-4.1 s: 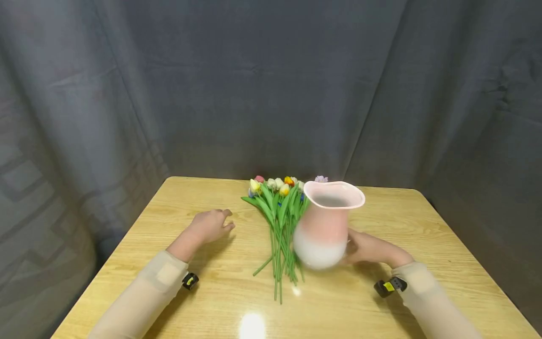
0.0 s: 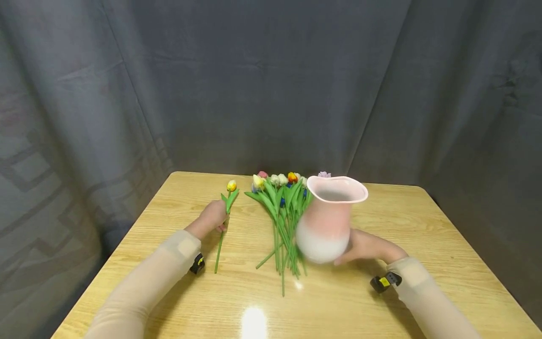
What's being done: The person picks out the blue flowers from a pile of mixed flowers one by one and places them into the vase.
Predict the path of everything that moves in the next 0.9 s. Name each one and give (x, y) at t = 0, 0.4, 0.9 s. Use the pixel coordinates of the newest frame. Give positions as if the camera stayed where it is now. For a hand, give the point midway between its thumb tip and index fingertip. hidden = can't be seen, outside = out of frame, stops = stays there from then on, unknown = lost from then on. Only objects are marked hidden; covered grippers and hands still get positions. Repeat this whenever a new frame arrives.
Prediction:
yellow tulip: (225, 222) (226, 222) (229, 212)
left hand: (227, 217) (229, 215) (274, 200)

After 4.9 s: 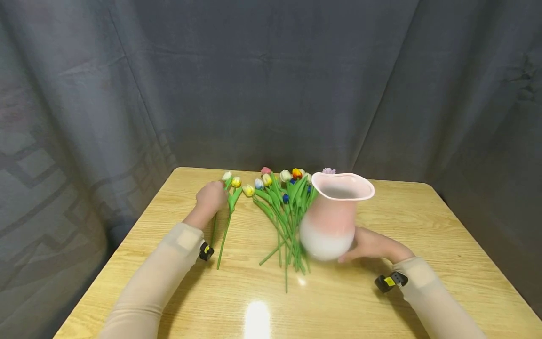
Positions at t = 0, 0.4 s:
left hand: (228, 193) (260, 206)

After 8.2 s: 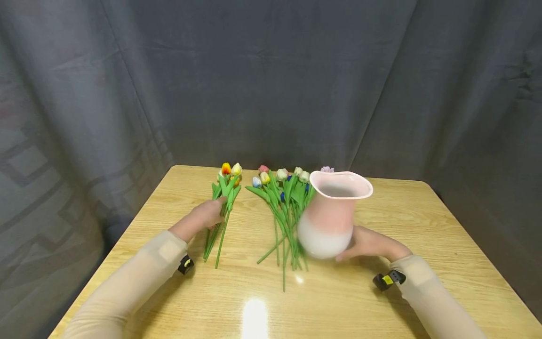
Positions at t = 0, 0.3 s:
left hand: (226, 208) (234, 181)

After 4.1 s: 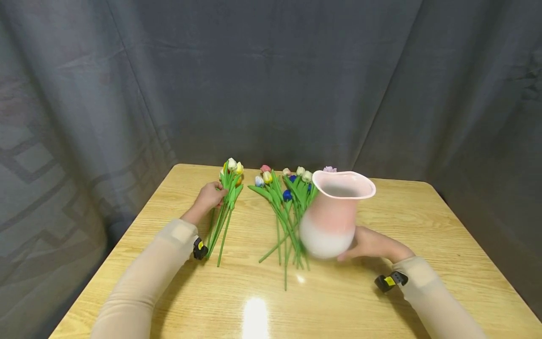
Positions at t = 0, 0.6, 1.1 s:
left hand: (226, 192) (226, 192) (234, 172)

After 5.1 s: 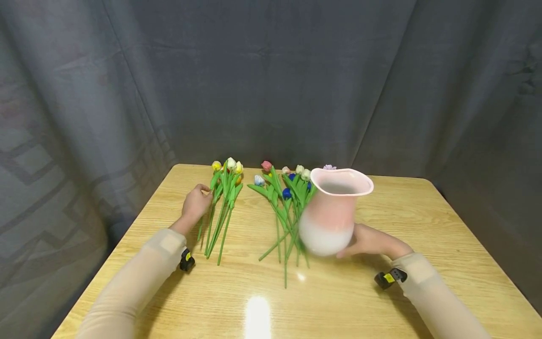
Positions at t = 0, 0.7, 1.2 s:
yellow tulip: (207, 204) (206, 210) (211, 185)
left hand: (210, 192) (208, 197) (245, 177)

